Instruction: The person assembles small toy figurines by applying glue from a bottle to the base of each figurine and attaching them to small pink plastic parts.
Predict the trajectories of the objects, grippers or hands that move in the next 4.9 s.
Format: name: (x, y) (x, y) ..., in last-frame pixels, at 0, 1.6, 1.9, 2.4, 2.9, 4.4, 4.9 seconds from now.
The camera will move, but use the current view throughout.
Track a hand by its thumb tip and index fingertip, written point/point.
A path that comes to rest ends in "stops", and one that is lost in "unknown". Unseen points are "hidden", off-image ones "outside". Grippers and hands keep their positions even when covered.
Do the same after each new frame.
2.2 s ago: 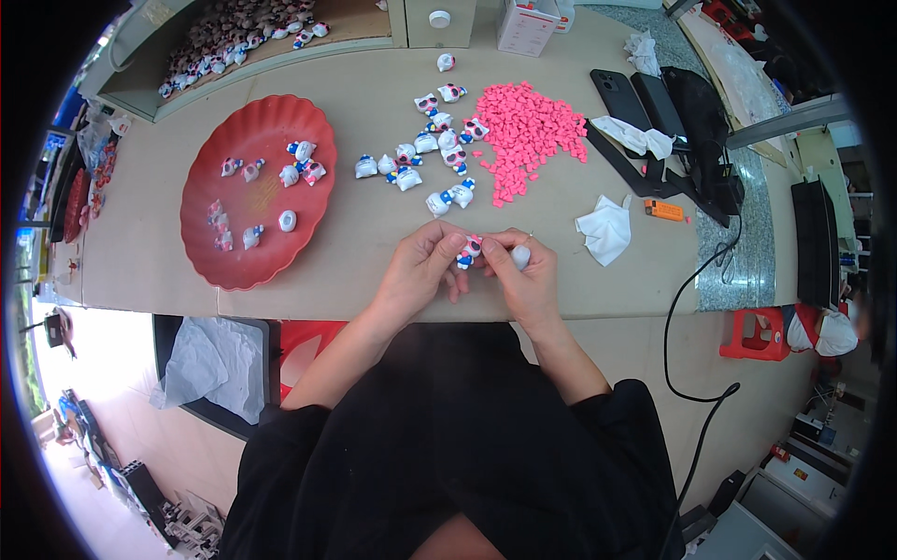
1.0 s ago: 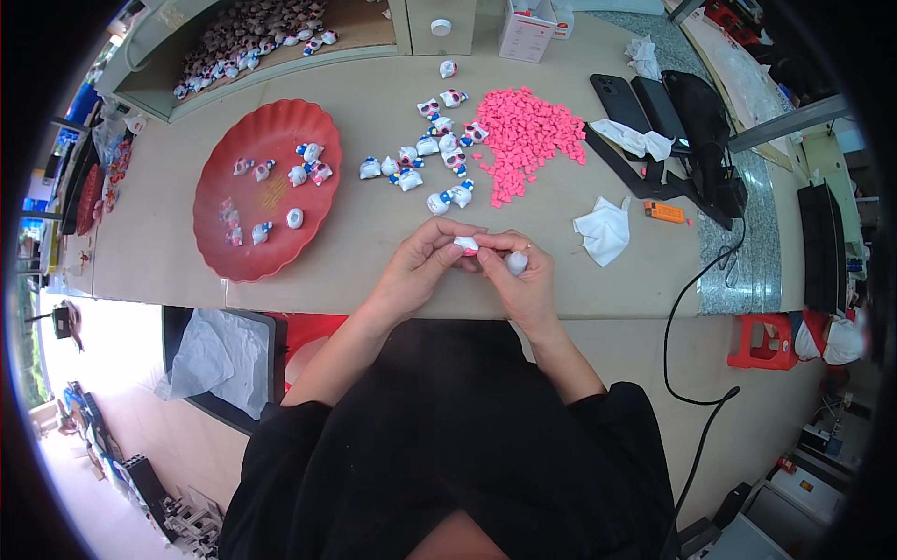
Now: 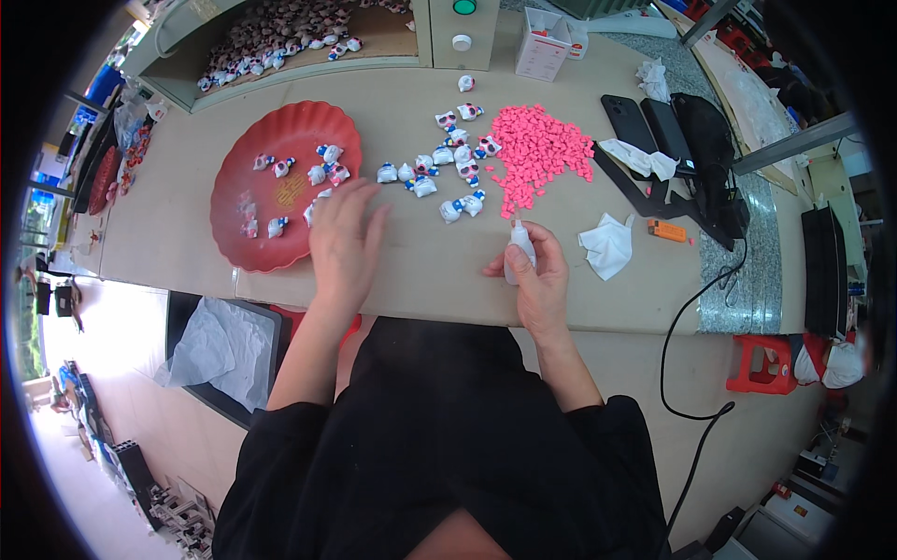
white and blue cat figurine: (451, 210) (466, 239) stops
left hand: (385, 212)/(375, 189) (469, 252)/(470, 228) stops
right hand: (515, 248)/(514, 229) (531, 251)/(541, 235) stops

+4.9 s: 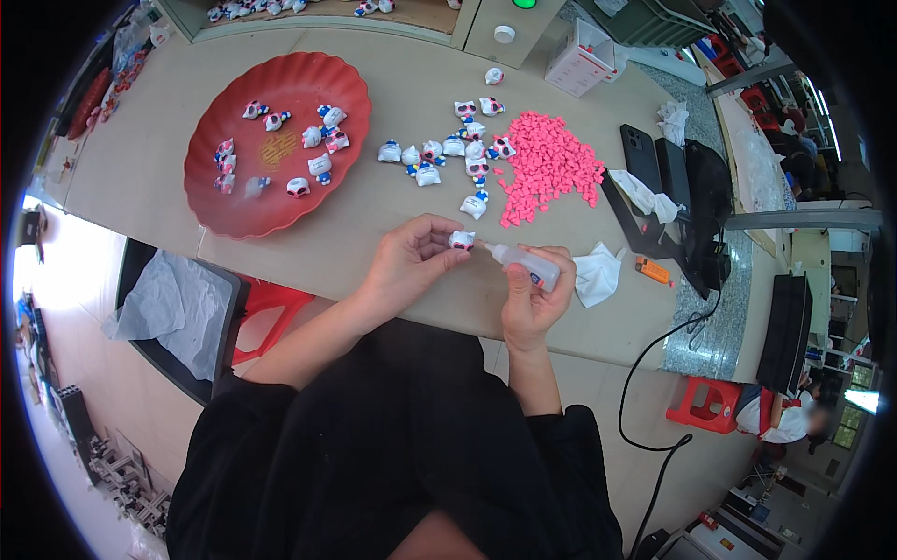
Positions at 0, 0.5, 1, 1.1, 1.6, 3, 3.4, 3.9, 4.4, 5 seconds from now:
small glue bottle: (527, 265) (572, 252) (561, 244) (550, 241) (539, 239) (519, 258) (508, 266) (491, 275) (487, 275) (508, 260)
small pink plastic part: hidden hidden hidden hidden hidden (476, 260) (468, 248) (464, 248) (462, 250) (468, 241)
left hand: (463, 255)/(464, 233) (464, 253)/(463, 232) (461, 257)/(463, 235) (462, 258)/(464, 236) (466, 257)/(469, 237) (465, 267)/(476, 247) (463, 255)/(472, 237) (458, 250)/(472, 232) (457, 250)/(471, 232) (462, 241)/(472, 223)
right hand: (511, 269)/(534, 254) (562, 257)/(576, 243) (540, 237)/(548, 226) (532, 231)/(537, 223) (525, 236)/(528, 230) (481, 259)/(489, 248) (474, 255)/(477, 244) (469, 260)/(477, 247) (468, 263)/(476, 249) (481, 246)/(480, 232)

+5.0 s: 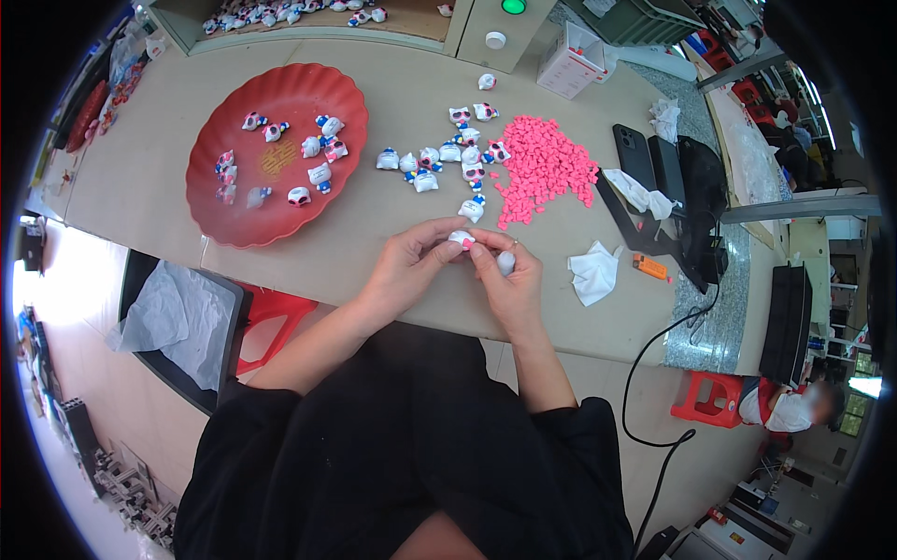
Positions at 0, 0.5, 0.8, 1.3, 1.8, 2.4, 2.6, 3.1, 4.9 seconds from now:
left hand: (461, 245)/(470, 227) (463, 247)/(469, 240) (463, 248)/(470, 242) (468, 250)/(472, 234) (464, 247)/(476, 235) (460, 248)/(472, 238) (461, 246)/(474, 236) (469, 251)/(471, 241) (465, 264)/(479, 244)

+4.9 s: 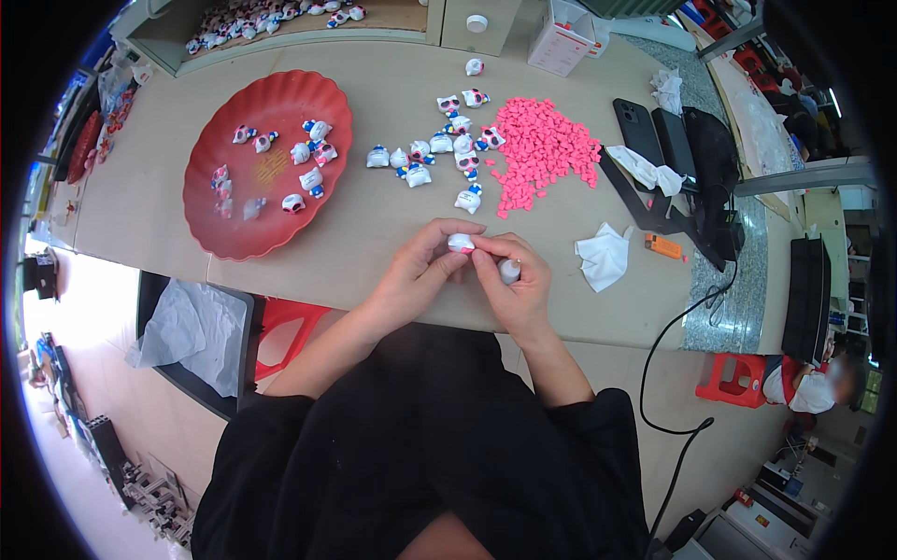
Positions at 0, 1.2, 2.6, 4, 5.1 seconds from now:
small glue bottle: (510, 270) (557, 224) (523, 254) stops
white and blue cat figurine: (460, 244) (309, 197) stops
white and blue cat figurine: (468, 199) (444, 228) (456, 231) stops
left hand: (465, 257)/(478, 236) (449, 222)/(463, 211) (461, 247)/(460, 223) stops
right hand: (480, 257)/(478, 242) (564, 227)/(562, 210) (513, 260)/(530, 243) (503, 261)/(528, 245) (503, 258)/(527, 242)

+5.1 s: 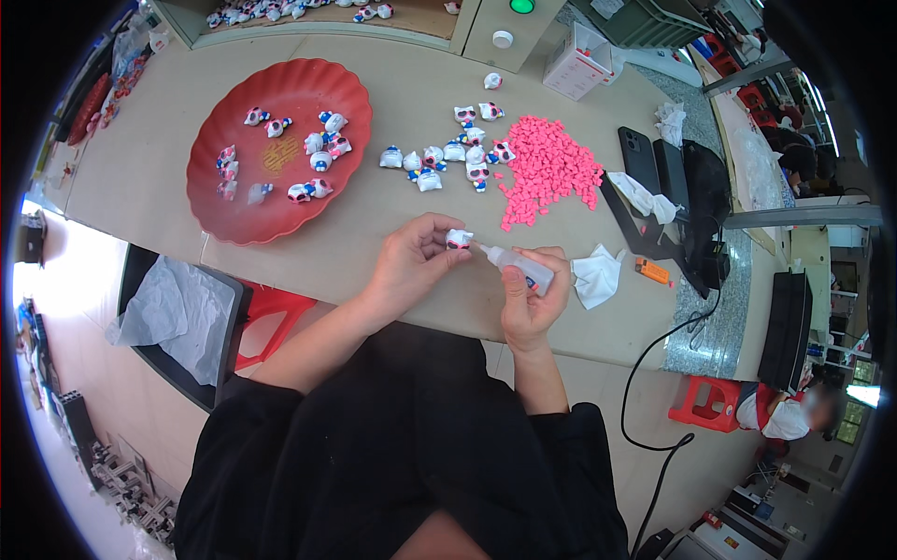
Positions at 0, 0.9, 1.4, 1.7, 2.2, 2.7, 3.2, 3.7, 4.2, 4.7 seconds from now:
small glue bottle: (520, 267) (574, 239) (548, 232) (553, 252) (518, 261) (514, 257) (503, 269) (491, 277) (513, 257) (504, 265)
small pink plastic part: hidden hidden hidden (515, 243) (474, 255) (473, 257) (466, 248) (467, 252) (476, 243) (468, 250)
left hand: (464, 254)/(462, 229) (464, 254)/(461, 230) (465, 256)/(464, 233) (464, 255)/(471, 227) (465, 262)/(480, 235) (465, 265)/(479, 246) (463, 254)/(472, 233) stops
right hand: (507, 269)/(531, 256) (568, 241)/(577, 228) (534, 231)/(542, 224) (523, 243)/(525, 239) (483, 261)/(491, 254) (478, 258)/(487, 250) (477, 256)/(478, 244) (475, 265)/(480, 250) (486, 247)/(480, 243) (479, 254)/(477, 243)

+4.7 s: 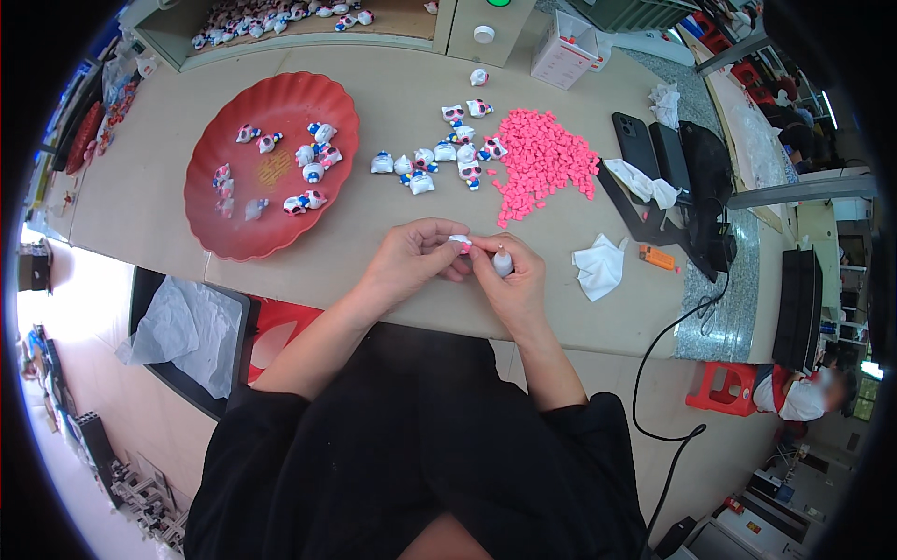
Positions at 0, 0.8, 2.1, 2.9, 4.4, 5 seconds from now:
small glue bottle: (502, 262) (511, 255) (493, 274) (527, 246) (551, 240) (527, 259)
white and blue cat figurine: (460, 242) (464, 253) (459, 240) (448, 242) (242, 161) (242, 161)
white and blue cat figurine: (419, 183) (419, 183) (419, 183) (419, 183) (455, 230) (455, 233)
left hand: (462, 245)/(470, 236) (463, 238)/(468, 245) (464, 253)/(474, 229) (451, 256)/(455, 230) (454, 224)/(466, 215) (459, 248)/(464, 222)
right hand: (476, 253)/(474, 241) (483, 248)/(478, 244) (472, 259)/(480, 248) (519, 250)/(525, 224) (563, 241)/(559, 225) (522, 264)/(537, 247)

